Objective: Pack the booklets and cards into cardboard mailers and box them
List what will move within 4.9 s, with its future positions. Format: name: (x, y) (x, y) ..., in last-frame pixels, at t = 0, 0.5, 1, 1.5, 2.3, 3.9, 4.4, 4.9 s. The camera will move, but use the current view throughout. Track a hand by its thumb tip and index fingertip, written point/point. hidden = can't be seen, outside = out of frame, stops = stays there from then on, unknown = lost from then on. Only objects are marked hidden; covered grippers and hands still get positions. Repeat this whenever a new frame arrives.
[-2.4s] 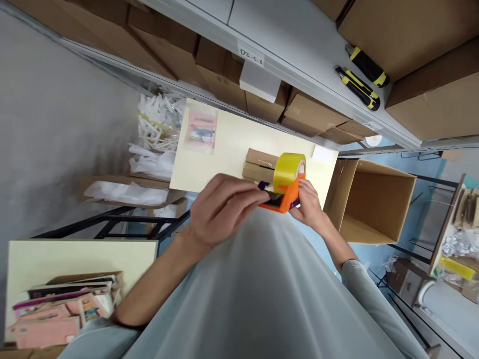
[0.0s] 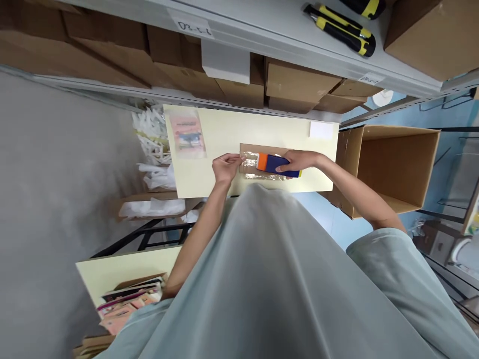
orange and blue tape dispenser with yellow tape: (277, 165) (320, 165) (313, 168) (307, 166) outside outside stops
small brown cardboard mailer box: (263, 162) (263, 162) (263, 162) (263, 162) (263, 162) (258, 165) (258, 158) (255, 156)
left hand: (245, 157)/(241, 157) (249, 155)/(241, 156) (243, 158)/(239, 155) (241, 157)/(237, 157) (253, 37)/outside (232, 159)/(232, 156) (233, 175)/(233, 171) unknown
right hand: (273, 177)/(286, 175) (322, 175)/(328, 175) (315, 176)/(318, 174) (304, 172)/(306, 174) outside (285, 167)/(282, 166) (284, 174)/(280, 172) (282, 157)/(282, 155)

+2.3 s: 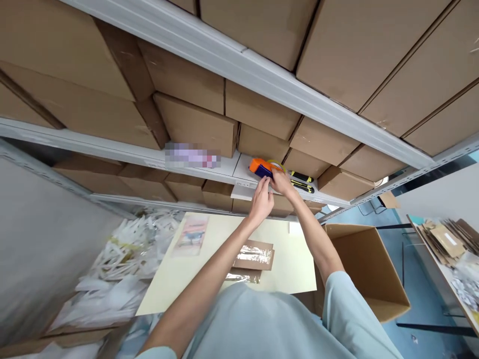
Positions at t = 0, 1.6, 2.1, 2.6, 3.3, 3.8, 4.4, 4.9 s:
small brown cardboard mailer box: (251, 258) (254, 257) (253, 253) (254, 248) (254, 252) (256, 252) (255, 251) (252, 257)
left hand: (270, 192)/(272, 177) (235, 253)/(234, 251) (227, 273)/(228, 269) unknown
right hand: (270, 179)/(269, 172) (276, 257)/(273, 258) (275, 267)/(271, 267) (275, 246)/(273, 248) (275, 253)/(273, 250) (273, 236)/(274, 235) (273, 242)/(268, 243) (268, 246)/(266, 243)

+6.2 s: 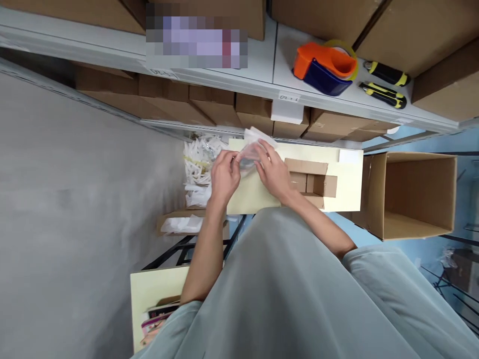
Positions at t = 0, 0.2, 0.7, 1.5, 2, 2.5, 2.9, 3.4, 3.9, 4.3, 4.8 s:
orange and blue tape dispenser with yellow tape: (326, 68) (326, 68) (326, 68) (326, 68) (326, 68) (326, 68) (326, 68) (326, 68) (321, 55) (317, 53) (326, 131)
small brown cardboard mailer box: (307, 183) (307, 183) (307, 183) (307, 188) (307, 183) (310, 179) (307, 183) (307, 177) (318, 198) stops
pink booklet in clear plastic sleeve: (253, 151) (322, 174) (320, 188) (328, 190) (328, 190) (328, 190) hidden hidden hidden hidden hidden
left hand: (240, 158)/(244, 157) (300, 170)/(302, 167) (300, 182)/(302, 183) (277, 190)/(269, 182) (297, 198)/(293, 185) (292, 182)/(286, 154) (284, 180)/(284, 179) (282, 173)/(285, 173) (328, 80)/(337, 65) (317, 110)/(324, 95) (316, 161)/(317, 151)
right hand: (256, 163)/(251, 149) (306, 172)/(296, 159) (309, 183)/(306, 184) (335, 188)/(335, 185) (313, 202)/(314, 187) (316, 180)/(325, 158) (319, 185)/(317, 182) (319, 179)/(316, 179) (335, 76)/(335, 65) (318, 76)/(330, 57) (326, 149)/(318, 140)

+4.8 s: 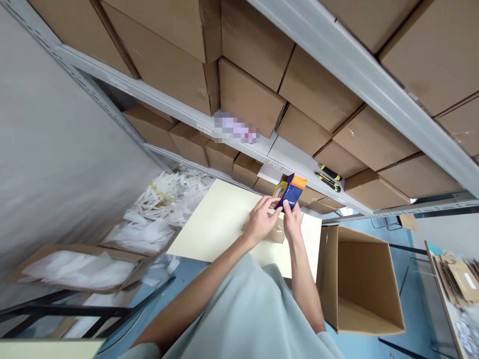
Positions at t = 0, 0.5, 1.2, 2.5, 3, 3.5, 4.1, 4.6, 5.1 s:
orange and blue tape dispenser with yellow tape: (290, 190) (282, 209) (275, 227) (283, 246) (291, 257) (290, 253) (286, 231) (280, 228) (280, 231)
left hand: (279, 206)/(282, 200) (268, 222)/(270, 218) (265, 220)/(268, 224) (256, 254)/(266, 247) unknown
right hand: (287, 199)/(284, 195) (271, 215)/(269, 211) (268, 242)/(272, 234) (276, 254)/(278, 254) (285, 257)/(282, 259) (284, 264)/(285, 264) (280, 232)/(289, 238) (271, 229)/(287, 231) (271, 232)/(284, 236)

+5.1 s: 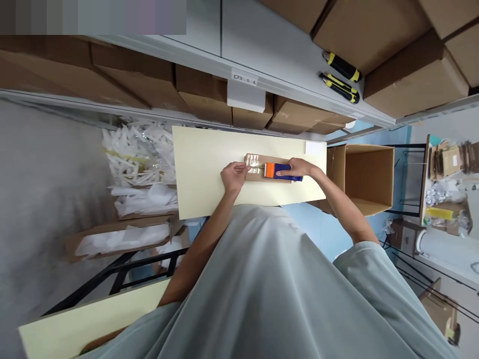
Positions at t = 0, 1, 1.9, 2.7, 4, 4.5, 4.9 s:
orange and blue tape dispenser with yellow tape: (283, 172) (306, 176) (283, 181) (283, 54) (290, 57) (290, 57) (282, 56)
small brown cardboard mailer box: (266, 168) (266, 168) (266, 168) (266, 168) (249, 179) (250, 171) (254, 174)
left hand: (251, 166)/(247, 165) (239, 173)/(234, 173) (224, 179)/(220, 179) (297, 106)/(307, 75) (232, 177)/(230, 174) (224, 189)/(227, 176) (240, 153)/(248, 131)
right hand: (273, 178)/(289, 176) (305, 180)/(314, 181) (279, 184)/(284, 183) (294, 74)/(295, 59) (268, 180)/(267, 180) (265, 191)/(268, 183) (286, 76)/(299, 54)

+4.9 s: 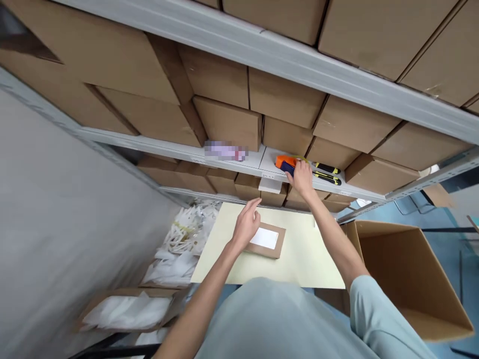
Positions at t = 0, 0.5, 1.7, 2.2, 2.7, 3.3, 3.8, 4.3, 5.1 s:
orange and blue tape dispenser with yellow tape: (290, 166) (285, 162) (290, 264) (310, 257) (316, 257) (319, 267) (317, 284) (315, 291) (322, 294)
left hand: (255, 214)/(262, 201) (284, 249)/(288, 237) (284, 276)/(279, 264) (296, 281)/(300, 267) (300, 288)/(309, 281) (303, 303)/(314, 296) (300, 322)/(312, 311) (305, 325)/(315, 307) (329, 322)/(337, 309)
right hand: (287, 174)/(294, 164) (287, 175)/(290, 167) (295, 281)/(291, 269) (314, 267)/(310, 265) (321, 262)/(316, 264) (320, 275)/(321, 275) (318, 301)/(317, 293) (319, 311)/(316, 305) (315, 317)/(317, 303)

